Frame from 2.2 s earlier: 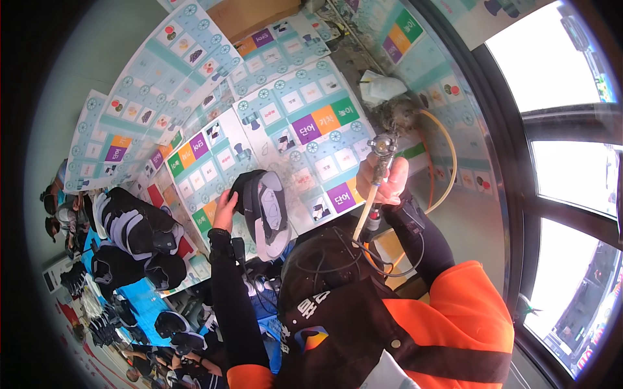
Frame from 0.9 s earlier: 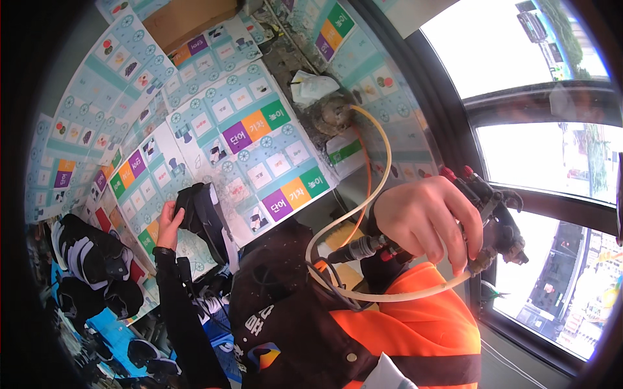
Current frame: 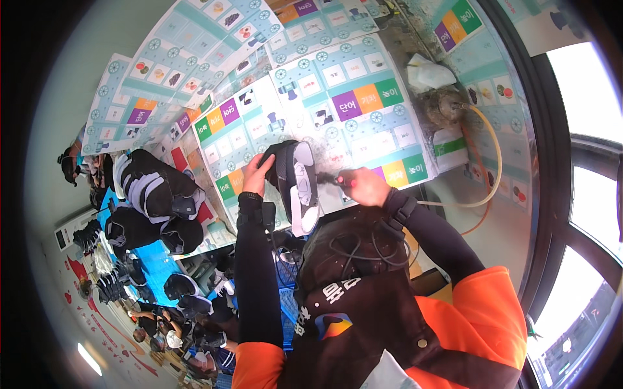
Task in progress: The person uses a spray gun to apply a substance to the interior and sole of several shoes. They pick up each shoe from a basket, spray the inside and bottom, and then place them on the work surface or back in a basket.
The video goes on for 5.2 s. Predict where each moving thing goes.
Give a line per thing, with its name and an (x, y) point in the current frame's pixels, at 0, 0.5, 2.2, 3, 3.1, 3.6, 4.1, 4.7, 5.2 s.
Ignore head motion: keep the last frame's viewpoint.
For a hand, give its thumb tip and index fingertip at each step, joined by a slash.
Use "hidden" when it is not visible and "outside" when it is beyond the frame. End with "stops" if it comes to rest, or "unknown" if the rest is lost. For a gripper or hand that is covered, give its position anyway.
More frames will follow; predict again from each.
spray gun with hose: (336, 180) (331, 170) (333, 184) (335, 185) (335, 187) (337, 182) (337, 170) (381, 140) (378, 139)
black and gray shoe upper: (293, 183) (296, 177) (298, 190) (298, 189) (298, 189) (299, 189) (300, 188) (324, 187) (313, 190)
left hand: (272, 156)/(272, 152) (275, 147)/(276, 146) (276, 189)/(273, 174) (276, 188)/(273, 175) (276, 188)/(273, 175) (277, 187)/(273, 173) (278, 186)/(274, 172) (312, 183)/(301, 174) (281, 203)/(291, 206)
right hand: (346, 184)/(343, 182) (341, 175)/(341, 174) (347, 186)/(346, 186) (349, 188)/(346, 186) (350, 189)/(347, 187) (351, 183)/(349, 183) (350, 177)/(347, 176) (381, 155)/(382, 149) (380, 154)/(379, 147)

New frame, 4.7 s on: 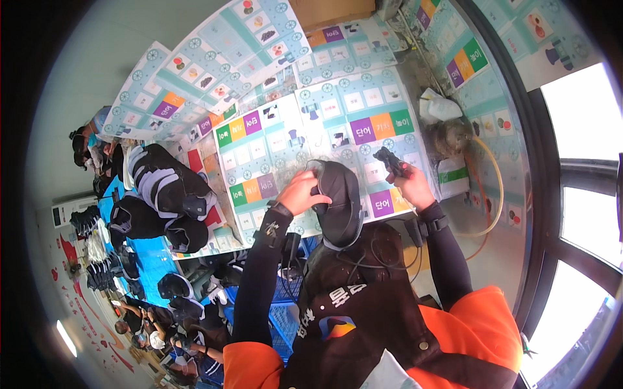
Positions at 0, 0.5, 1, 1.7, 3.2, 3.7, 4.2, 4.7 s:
spray gun with hose: (391, 162) (388, 161) (405, 156) (407, 170) (407, 170) (404, 154) (345, 167) (334, 170)
black and gray shoe upper: (336, 201) (323, 205) (289, 188) (311, 189) (297, 180) (274, 156) (278, 148) (274, 148)
left hand: (325, 197)/(316, 187) (292, 214)/(300, 218) (262, 192)/(253, 184) (280, 195)/(279, 186) (258, 188)/(258, 186) (314, 144)/(302, 145) stops
right hand: (390, 177)/(391, 171) (389, 176)/(388, 169) (405, 169)/(410, 160) (350, 176)/(347, 179) (378, 181)/(379, 162) (406, 169)/(408, 159) (351, 178)/(347, 171) (346, 176)/(344, 174)

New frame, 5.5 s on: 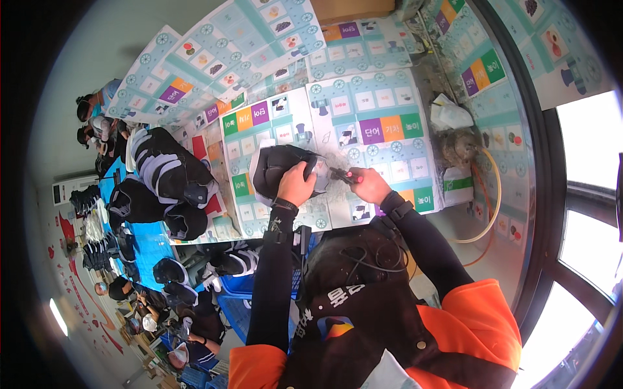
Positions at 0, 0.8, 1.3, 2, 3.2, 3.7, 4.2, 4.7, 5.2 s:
spray gun with hose: (345, 176) (375, 155) (383, 165) (382, 170) (392, 164) (396, 178) (406, 175) (407, 179) (403, 181)
black and gray shoe upper: (282, 171) (270, 137) (326, 146) (324, 147) (317, 156) (314, 151) (311, 145) (308, 139) (309, 138)
left hand: (314, 173)/(307, 170) (287, 149)/(277, 147) (344, 171)/(339, 163) (340, 171)/(335, 163) (283, 147)/(287, 152) (279, 145)/(284, 150) (271, 142)/(276, 142) (269, 143)/(275, 140) (270, 138)/(274, 135)
right hand: (351, 179)/(349, 180) (381, 174)/(374, 167) (390, 173)/(386, 170) (385, 183)/(380, 175) (389, 186)/(388, 175) (398, 192)/(396, 182) (407, 188)/(405, 179) stops

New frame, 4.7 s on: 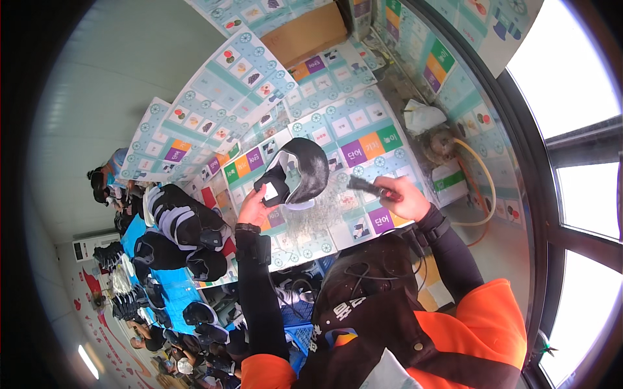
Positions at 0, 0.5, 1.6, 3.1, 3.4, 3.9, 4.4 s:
spray gun with hose: (373, 190) (364, 193) (361, 195) (350, 200) (398, 156) hidden hidden
black and gray shoe upper: (297, 174) (297, 173) (300, 172) (276, 219) (294, 258) (239, 302) (273, 311)
left hand: (263, 184)/(268, 181) (263, 179)/(267, 176) (277, 175)/(278, 167) (253, 227)/(251, 229) (276, 266)/(279, 263) (237, 309)/(238, 307) (270, 317)/(275, 315)
right hand: (387, 200)/(381, 194) (383, 197)/(375, 192) (378, 199)/(372, 194) (364, 210)/(353, 198) (402, 169)/(402, 149) (354, 173)/(350, 166) (319, 189)/(317, 181)

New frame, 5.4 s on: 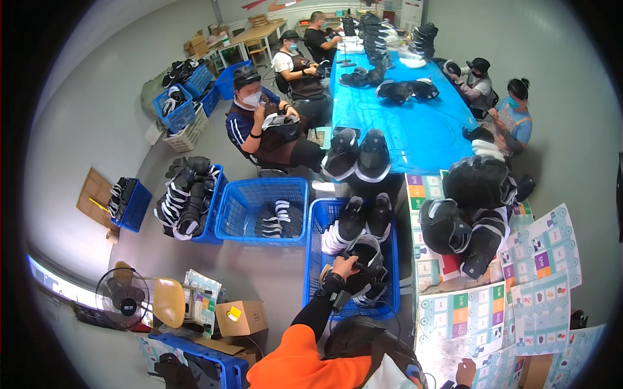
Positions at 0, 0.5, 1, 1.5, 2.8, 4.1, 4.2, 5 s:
black and gray shoe upper: (361, 263) (370, 253) (380, 256) (403, 167) hidden hidden hidden hidden
left hand: (357, 256)/(356, 260) (364, 246)/(364, 249) (376, 252)/(374, 253) (399, 165)/(396, 161) (275, 227)/(276, 237) (446, 237)/(447, 236) (445, 237)/(447, 234) (452, 247)/(451, 246)
right hand: (459, 364)/(462, 360) (479, 351)/(494, 333) (489, 353)/(513, 327) (458, 355)/(461, 345) (526, 347)/(522, 350) outside outside (460, 376)/(459, 380)

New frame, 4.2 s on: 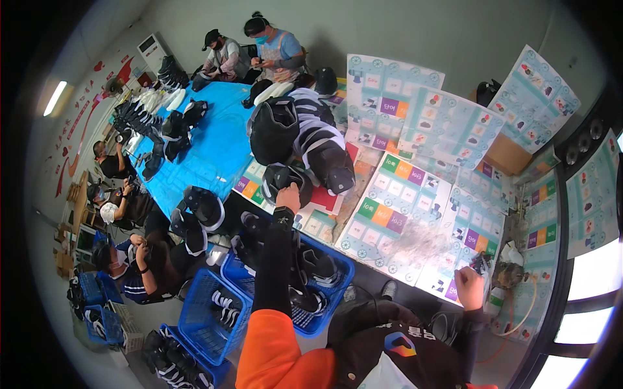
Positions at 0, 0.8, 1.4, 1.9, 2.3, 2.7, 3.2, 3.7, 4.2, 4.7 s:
black and gray shoe upper: (286, 184) (285, 188) (282, 171) (369, 235) (382, 244) (390, 245) (395, 255) (418, 257) (453, 242) (430, 238)
left hand: (296, 193)/(294, 191) (309, 192)/(308, 193) (273, 170)/(270, 167) (354, 207)/(348, 195) (354, 241)/(353, 232) (358, 235)/(355, 235) (365, 226)/(367, 231) (393, 225)/(402, 225) (426, 227)/(425, 229) (418, 218)/(413, 217)
right hand: (458, 274)/(462, 278) (431, 259)/(436, 262) (422, 251)/(428, 252) (393, 223)/(385, 200) (399, 236)/(400, 219) (411, 227)/(414, 225) (419, 225)/(417, 220) (457, 238)/(459, 229) (448, 268)/(444, 273) (469, 274)/(479, 266)

